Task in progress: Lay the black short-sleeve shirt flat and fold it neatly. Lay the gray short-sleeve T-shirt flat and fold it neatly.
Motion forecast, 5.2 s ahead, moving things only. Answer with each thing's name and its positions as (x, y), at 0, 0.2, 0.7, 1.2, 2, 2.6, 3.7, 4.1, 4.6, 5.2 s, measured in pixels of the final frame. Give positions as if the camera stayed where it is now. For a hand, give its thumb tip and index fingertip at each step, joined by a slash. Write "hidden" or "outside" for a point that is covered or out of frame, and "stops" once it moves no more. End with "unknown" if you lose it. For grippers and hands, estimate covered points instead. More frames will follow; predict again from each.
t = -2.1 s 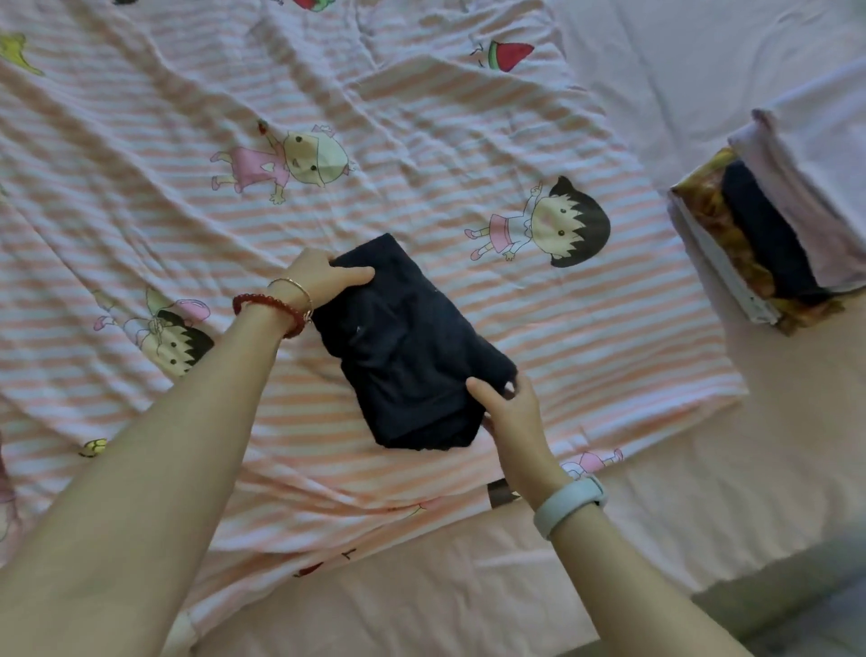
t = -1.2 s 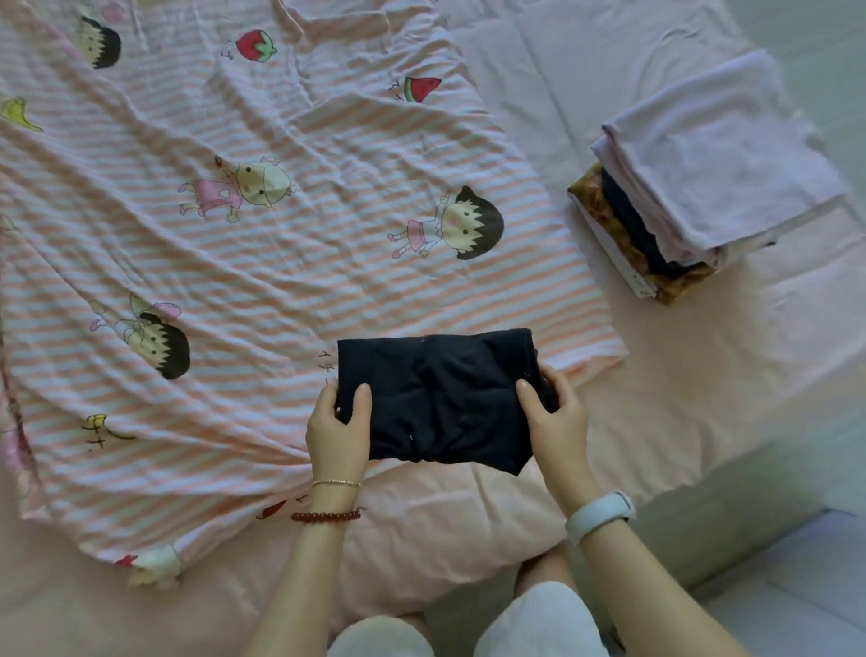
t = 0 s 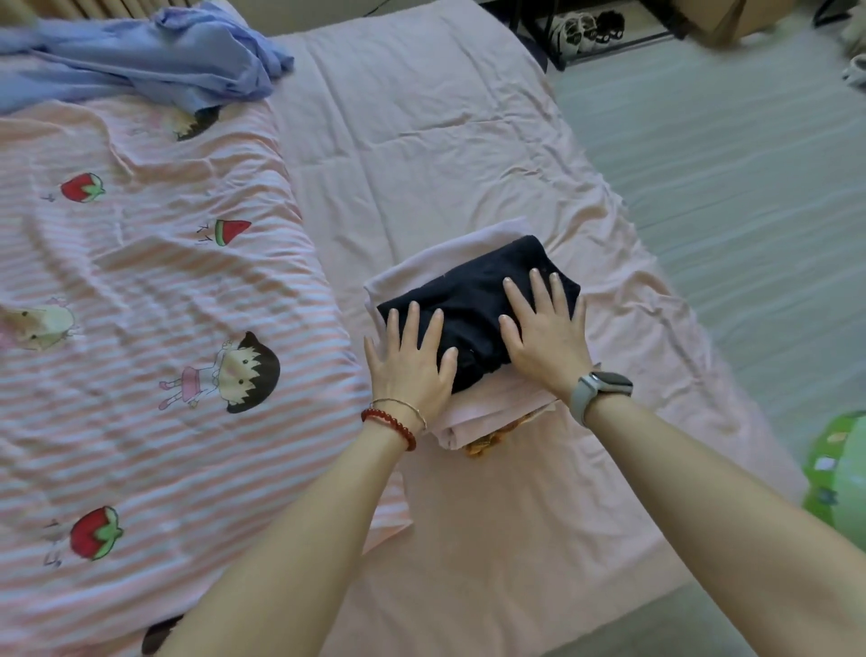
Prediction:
left hand: (449, 345)/(436, 303) (350, 397)/(328, 350) outside outside outside outside outside outside/(64, 606) outside outside
right hand: (505, 315)/(510, 275) (433, 385)/(431, 338) outside outside outside outside (151, 594)/(156, 591) (113, 594)/(124, 548) (107, 631)/(95, 612) (124, 608)/(135, 596)

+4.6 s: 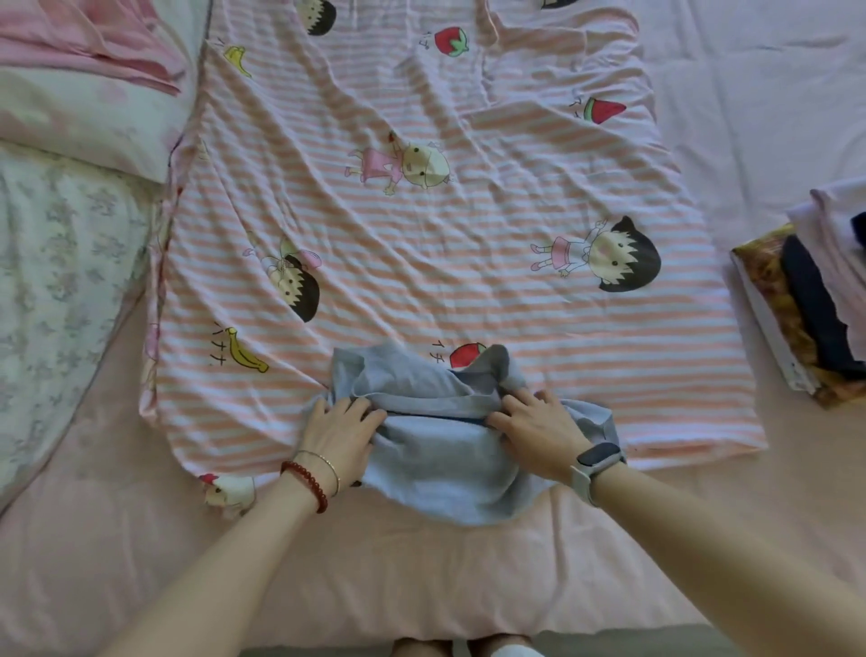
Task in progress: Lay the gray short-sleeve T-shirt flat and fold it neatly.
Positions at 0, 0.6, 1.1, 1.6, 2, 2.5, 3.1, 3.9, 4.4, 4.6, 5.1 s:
gray T-shirt with dog print: (440, 433) (433, 443) (457, 309) outside (466, 327) (469, 322) (461, 320) (474, 323) (484, 345) stops
left hand: (373, 429)/(386, 401) (364, 431)/(355, 427) (328, 90)/(307, 106) outside (377, 470)/(375, 483) (379, 265)/(329, 241) (346, 319)/(329, 314) (408, 434)/(401, 432) (396, 490)/(377, 493) (405, 514)/(388, 490) (401, 483)/(396, 491)
right hand: (508, 446)/(494, 428) (516, 433)/(513, 427) (640, 119)/(643, 128) outside (609, 483)/(594, 475) (568, 275)/(579, 261) (605, 276)/(610, 276) (640, 415)/(638, 411) (618, 471)/(619, 474) (622, 474)/(624, 478) (633, 470)/(635, 470)

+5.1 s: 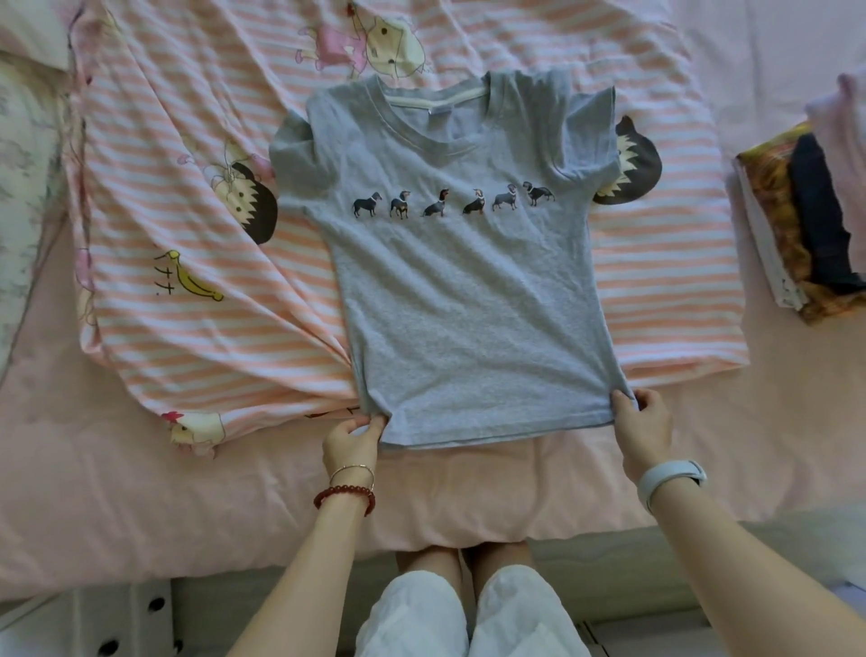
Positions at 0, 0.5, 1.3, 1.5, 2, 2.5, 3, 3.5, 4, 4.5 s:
gray T-shirt with dog print: (467, 264) (475, 280) (488, 313) (505, 300) (518, 270) (514, 276) (518, 268) (502, 288) (495, 299) (481, 309)
left hand: (381, 412)/(376, 420) (358, 454)/(354, 461) (491, 256)/(485, 229) (539, 162)/(531, 126) (598, 112)/(583, 108) (593, 116)/(585, 120) (590, 135)/(592, 108) (509, 142)/(513, 176) (500, 197)/(498, 205) (340, 238)/(300, 230)
right hand: (617, 390)/(618, 391) (642, 403)/(641, 405) (630, 248)/(635, 228) (628, 188)/(638, 197) (667, 200)/(662, 204) (627, 202)/(652, 198) (654, 172)/(655, 180) (571, 238)/(557, 216) (537, 178)/(531, 138) (503, 219)/(502, 177)

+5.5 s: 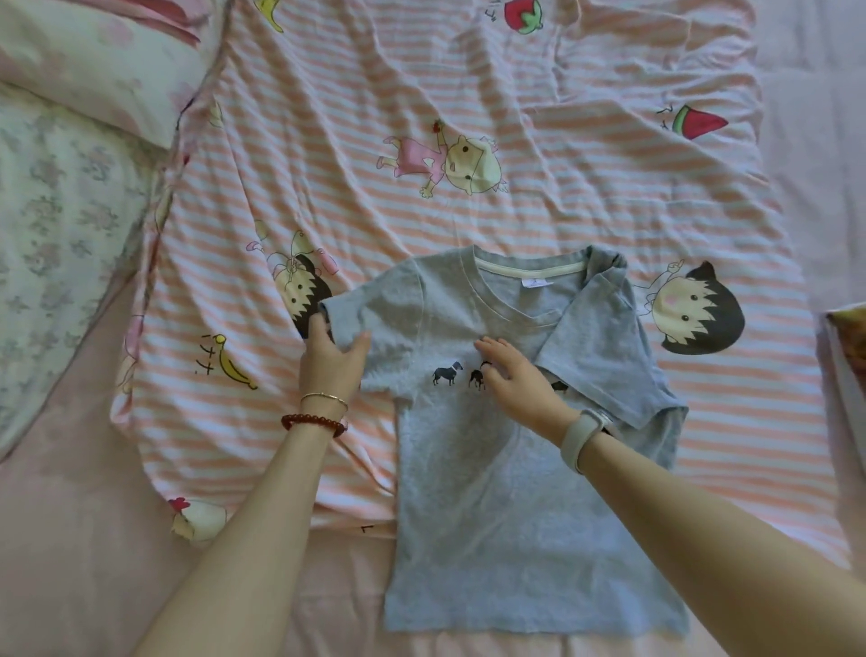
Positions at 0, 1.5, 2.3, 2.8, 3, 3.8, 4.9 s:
gray T-shirt with dog print: (521, 447) (541, 434) (548, 537) (537, 542) (542, 540) (541, 398) (460, 387)
left hand: (362, 326)/(344, 314) (468, 283)/(460, 254) (439, 616)/(457, 621) (435, 519)/(419, 505) (438, 461)/(399, 434) (425, 300)/(400, 277) (413, 413)/(416, 423)
right hand: (484, 361)/(472, 336) (603, 271)/(604, 268) (666, 628)/(652, 611) (634, 563)/(621, 535) (658, 478)/(673, 456) (693, 313)/(712, 301) (502, 433)/(492, 401)

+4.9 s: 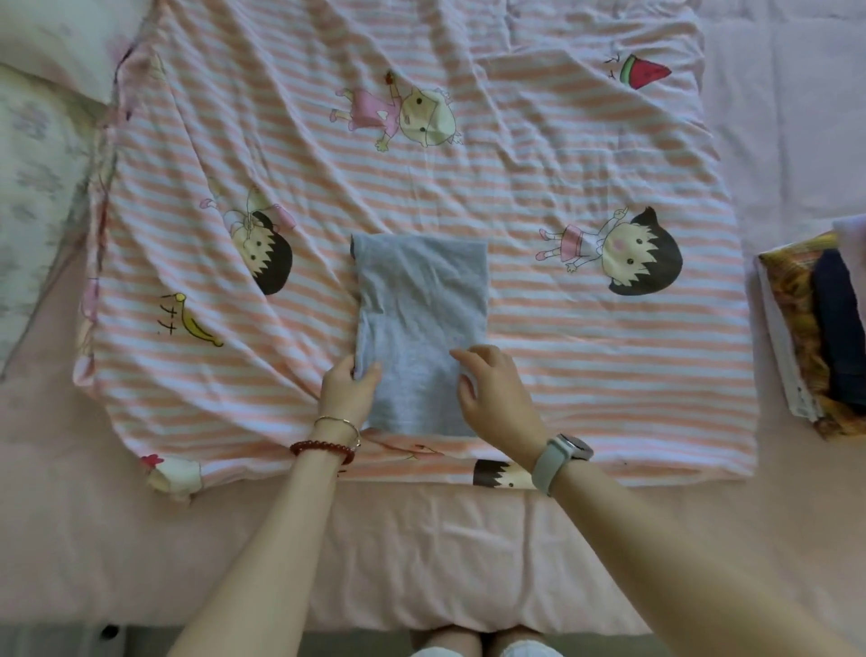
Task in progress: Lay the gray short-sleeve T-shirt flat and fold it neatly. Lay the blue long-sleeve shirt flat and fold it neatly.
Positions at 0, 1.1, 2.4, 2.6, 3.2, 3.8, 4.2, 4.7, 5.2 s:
gray T-shirt with dog print: (421, 333) (440, 340) (587, 464) (729, 467) outside outside outside stops
left hand: (377, 360)/(380, 369) (387, 373)/(381, 373) (506, 436)/(490, 415) (657, 428)/(642, 405) outside outside outside outside outside
right hand: (461, 373)/(451, 345) (461, 262)/(482, 272) (725, 488)/(722, 504) outside outside outside outside outside outside

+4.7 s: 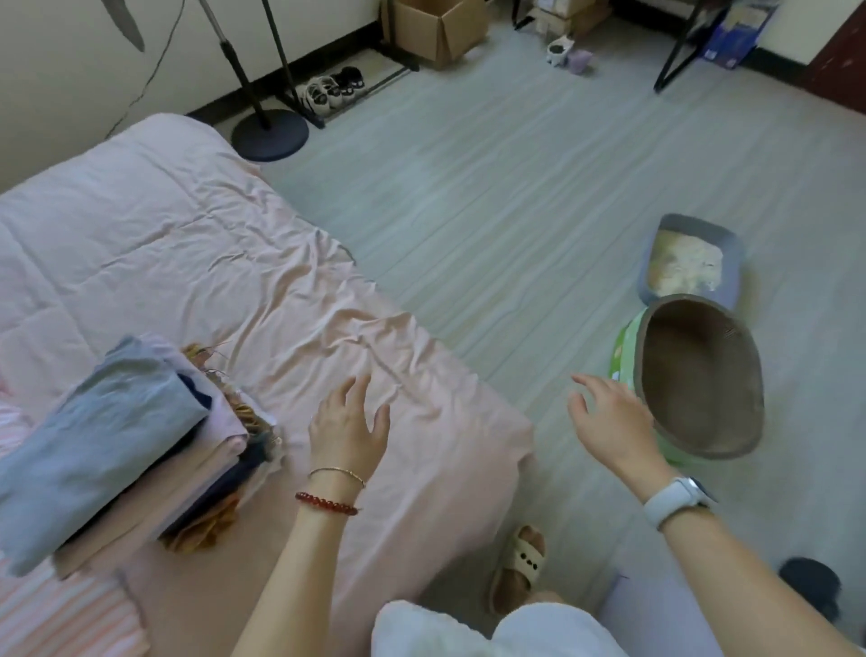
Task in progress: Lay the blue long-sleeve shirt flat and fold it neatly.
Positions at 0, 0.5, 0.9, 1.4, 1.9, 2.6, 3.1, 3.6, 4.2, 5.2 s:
left hand: (381, 405)/(363, 374) (525, 278)/(509, 258) (467, 159)/(450, 151) (378, 72)/(362, 71) (257, 33)/(239, 37) outside/(57, 3) (1, 11)/outside outside outside outside
right hand: (574, 393)/(572, 375) (638, 281)/(629, 270) (552, 138)/(542, 134) (443, 47)/(435, 48) outside/(286, 4) outside outside outside outside outside

